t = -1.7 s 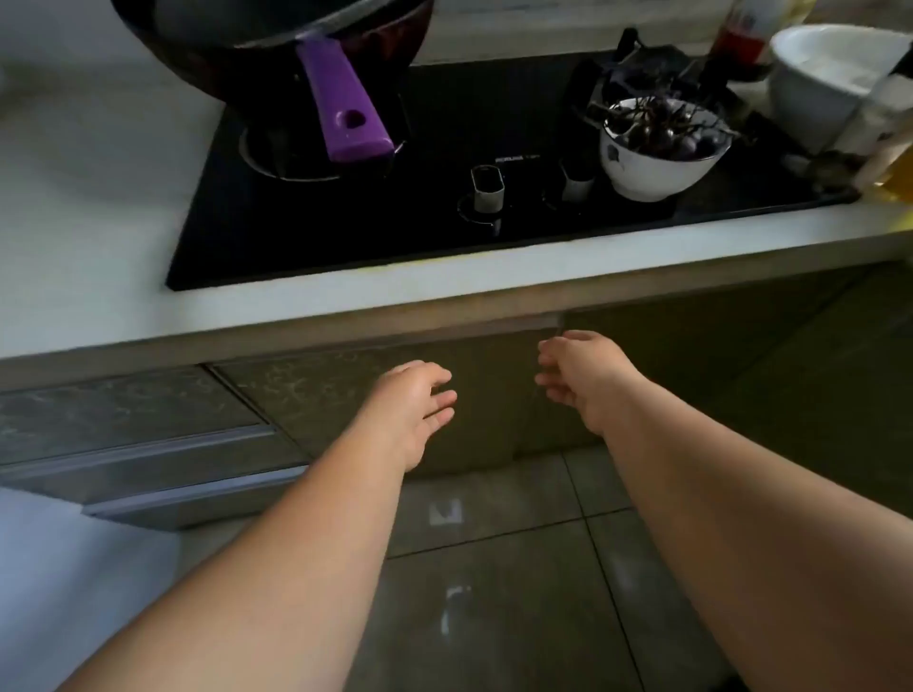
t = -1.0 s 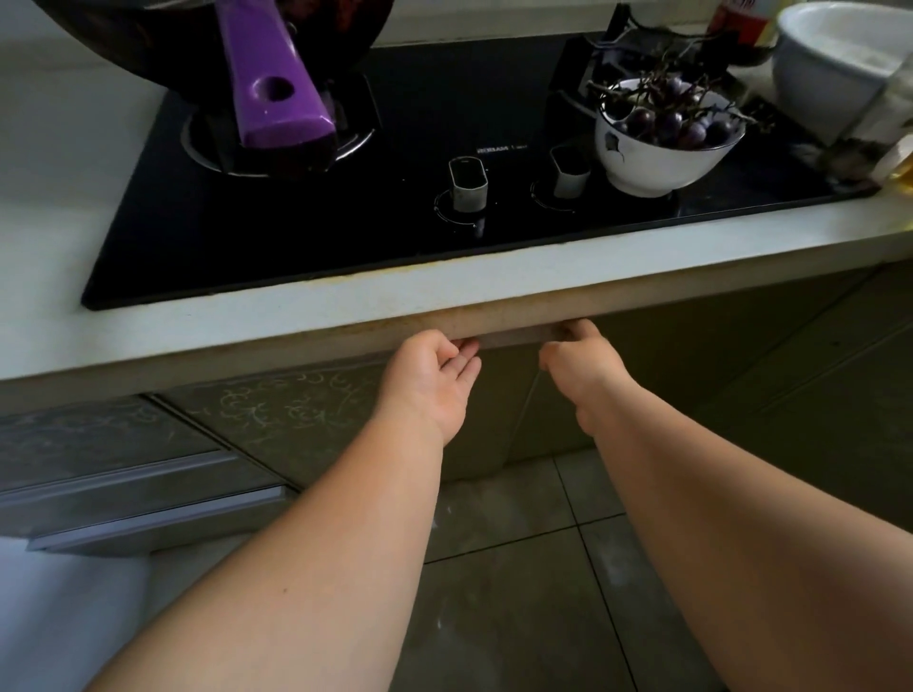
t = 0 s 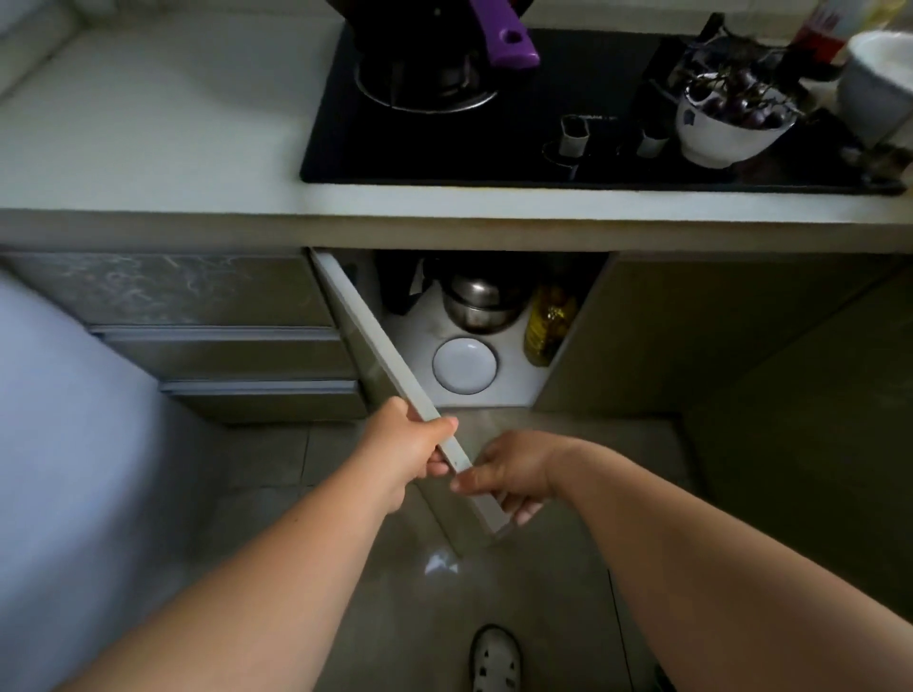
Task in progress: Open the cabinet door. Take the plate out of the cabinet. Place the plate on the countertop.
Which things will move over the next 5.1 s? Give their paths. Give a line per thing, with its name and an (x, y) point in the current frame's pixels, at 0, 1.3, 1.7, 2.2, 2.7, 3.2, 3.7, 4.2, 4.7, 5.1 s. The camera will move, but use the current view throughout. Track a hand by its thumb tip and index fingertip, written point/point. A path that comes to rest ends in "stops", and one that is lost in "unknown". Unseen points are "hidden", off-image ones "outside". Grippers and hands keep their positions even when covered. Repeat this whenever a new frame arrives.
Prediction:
olive green cabinet door: (404, 414) (267, 437) stops
white plate with dark rim: (465, 365) (465, 365) (465, 365) (465, 365) (461, 371) (452, 383) (437, 401) (407, 412) (179, 274) (89, 165)
left hand: (454, 416)/(437, 420) (385, 358)/(383, 344) (420, 373)/(418, 368) (419, 391)/(422, 388) (410, 408)/(413, 406) (424, 395)/(415, 390) (392, 437)/(401, 421) (335, 467)/(342, 439) (47, 340)/(78, 309) outside/(23, 194)
right hand: (447, 485)/(466, 492) (448, 376)/(455, 386) (495, 374)/(496, 377) (474, 389)/(478, 391) (477, 392)/(473, 400) (486, 396)/(486, 387) (495, 412)/(481, 397) (499, 428)/(471, 410) (312, 284)/(280, 291) (148, 188)/(184, 196)

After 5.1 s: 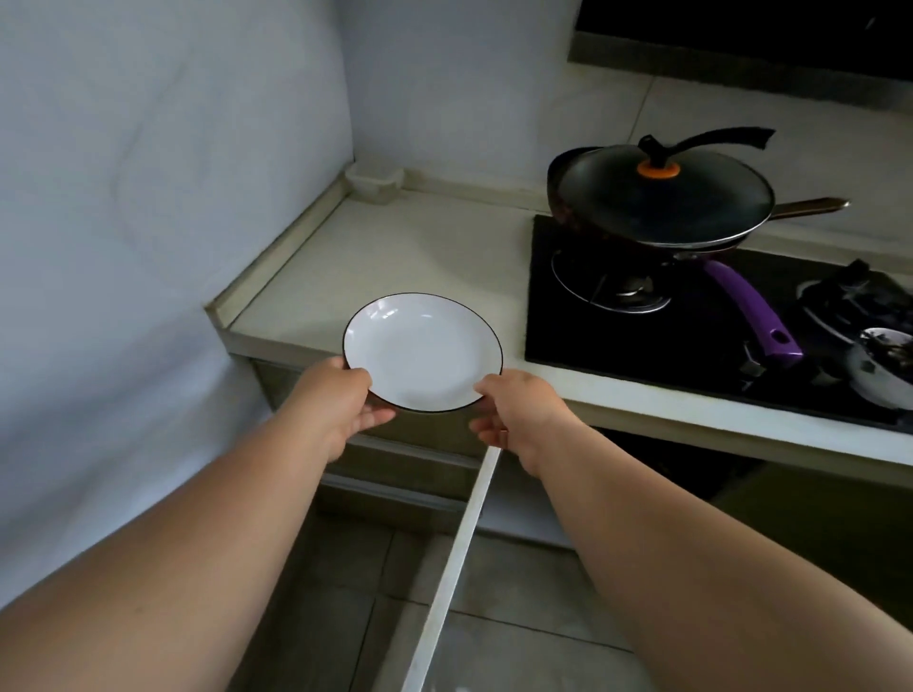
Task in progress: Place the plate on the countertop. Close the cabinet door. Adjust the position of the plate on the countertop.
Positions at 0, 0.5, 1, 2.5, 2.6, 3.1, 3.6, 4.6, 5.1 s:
olive green cabinet door: (456, 559) (456, 559) (456, 559) (591, 552) (597, 546) (595, 516) (593, 499) (534, 498) (534, 498)
white plate with dark rim: (422, 351) (412, 312) (419, 308) stops
left hand: (369, 381)/(369, 361) (365, 344)/(368, 323) (380, 337)/(381, 325) (675, 527)/(645, 513) (671, 515)/(639, 504) (650, 459)/(623, 445) (649, 445)/(626, 415) (438, 361)/(433, 353) (357, 288)/(363, 292)
right hand: (478, 385)/(480, 383) (441, 344)/(445, 345) (463, 393)/(481, 375) (695, 600)/(712, 553) (722, 586)/(735, 575) (731, 502)/(725, 497) (712, 471)/(712, 454) (559, 358)/(549, 364) (484, 309)/(486, 305)

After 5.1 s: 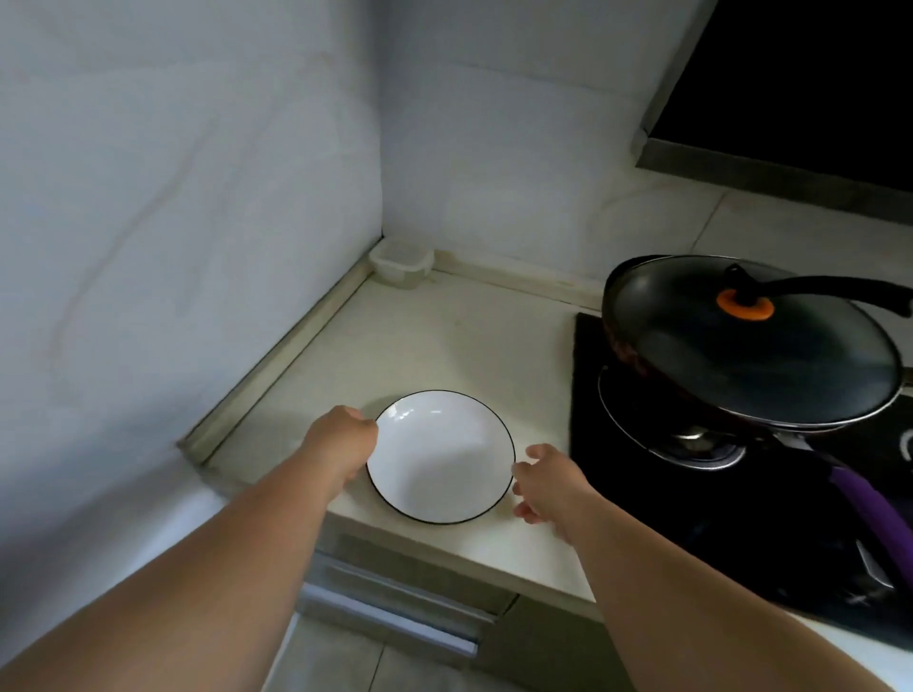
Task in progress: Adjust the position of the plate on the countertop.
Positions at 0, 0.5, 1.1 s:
white plate with dark rim: (441, 457) (441, 440) (450, 387)
left hand: (364, 434)/(370, 440) (375, 406)/(394, 402) (386, 366)/(400, 352)
right hand: (519, 468)/(519, 452) (520, 449)/(498, 440) (516, 403)/(493, 399)

